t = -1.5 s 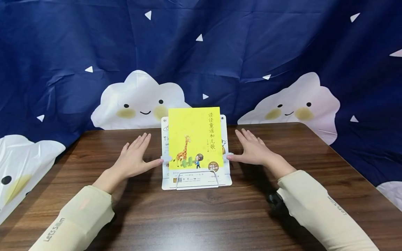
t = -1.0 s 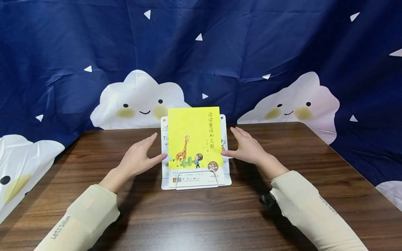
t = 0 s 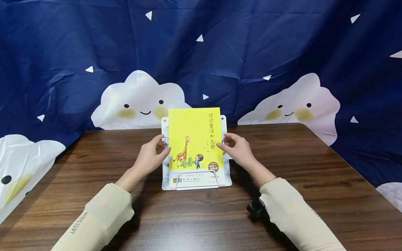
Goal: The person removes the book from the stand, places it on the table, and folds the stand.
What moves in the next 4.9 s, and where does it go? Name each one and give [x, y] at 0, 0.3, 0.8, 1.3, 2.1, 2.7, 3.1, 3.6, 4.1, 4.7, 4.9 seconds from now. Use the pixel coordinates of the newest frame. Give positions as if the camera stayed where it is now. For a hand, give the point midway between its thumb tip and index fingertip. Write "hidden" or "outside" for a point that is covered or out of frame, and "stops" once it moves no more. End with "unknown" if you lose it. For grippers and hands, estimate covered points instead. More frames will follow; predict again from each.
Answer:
yellow book with giraffe cover: [196, 146] [196, 146] [196, 146] [196, 145] [195, 145] [195, 144] [196, 144] [196, 142] [196, 140] [195, 135] [195, 134]
right hand: [225, 139] [224, 141] [224, 140] [224, 140] [225, 141] [226, 141] [225, 140] [225, 138] [226, 136] [226, 132] [226, 131]

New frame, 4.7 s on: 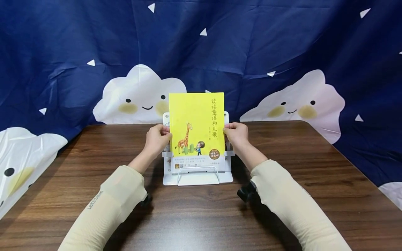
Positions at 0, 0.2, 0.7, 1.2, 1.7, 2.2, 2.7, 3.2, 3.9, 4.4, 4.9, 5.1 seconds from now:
yellow book with giraffe cover: [197, 132] [197, 130] [198, 126] [198, 122] [198, 116] [197, 110] [195, 108] [192, 112] [182, 121] [174, 128] [159, 134] [152, 138]
left hand: [174, 133] [174, 132] [174, 129] [174, 125] [174, 120] [173, 115] [169, 112] [167, 114] [157, 120] [149, 126] [135, 132] [126, 134]
right hand: [228, 129] [229, 128] [229, 124] [229, 118] [231, 113] [232, 108] [230, 105] [227, 106] [216, 113] [208, 120] [195, 125] [188, 128]

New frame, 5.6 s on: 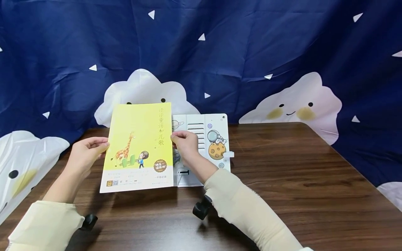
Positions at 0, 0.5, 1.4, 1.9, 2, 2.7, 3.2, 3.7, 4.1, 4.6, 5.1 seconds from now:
yellow book with giraffe cover: [139, 146] [132, 154] [124, 165] [123, 170] [122, 171] [118, 177] [116, 180] [117, 181] stops
left hand: [113, 142] [105, 149] [101, 160] [101, 165] [101, 166] [100, 171] [98, 176] [99, 178] [99, 178] [97, 179] [99, 172]
right hand: [176, 136] [167, 144] [157, 158] [156, 162] [156, 163] [155, 169] [153, 173] [154, 174] [154, 175] [153, 176] [150, 176]

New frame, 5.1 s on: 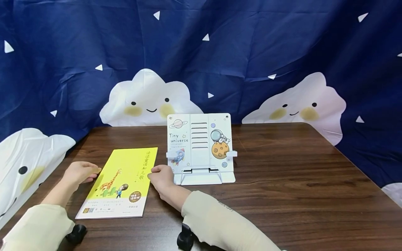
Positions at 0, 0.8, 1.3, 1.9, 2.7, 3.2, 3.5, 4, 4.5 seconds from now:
left hand: [104, 170] [121, 151] [137, 145] [152, 140] [162, 143] [168, 144] [169, 144] [173, 145] [175, 147]
right hand: [154, 174] [163, 155] [184, 141] [213, 133] [232, 137] [237, 140] [236, 143] [234, 145] [233, 145]

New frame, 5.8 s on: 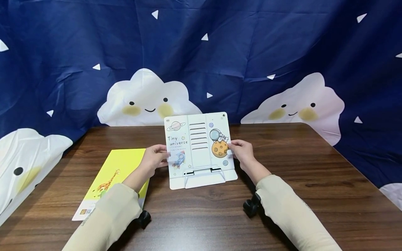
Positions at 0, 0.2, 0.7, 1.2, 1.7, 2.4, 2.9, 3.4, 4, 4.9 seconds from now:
white space-themed book stand: [199, 149] [200, 149] [200, 149] [202, 151] [203, 152] [205, 154] [205, 156] [205, 158] [205, 160] [207, 162]
left hand: [175, 152] [175, 153] [177, 156] [179, 160] [182, 163] [187, 170] [190, 176] [194, 180] [201, 185] [208, 188]
right hand: [232, 144] [232, 143] [233, 142] [233, 140] [233, 139] [231, 138] [229, 137] [227, 137] [223, 137] [220, 137]

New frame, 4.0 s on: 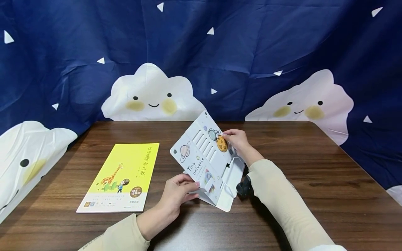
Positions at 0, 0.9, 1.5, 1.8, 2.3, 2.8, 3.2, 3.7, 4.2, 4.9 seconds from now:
left hand: [204, 183] [211, 185] [213, 186] [215, 188] [217, 189] [221, 189] [227, 189] [231, 189] [232, 188] [236, 186]
right hand: [227, 134] [223, 134] [219, 134] [217, 134] [213, 134] [210, 134] [206, 136] [203, 136] stops

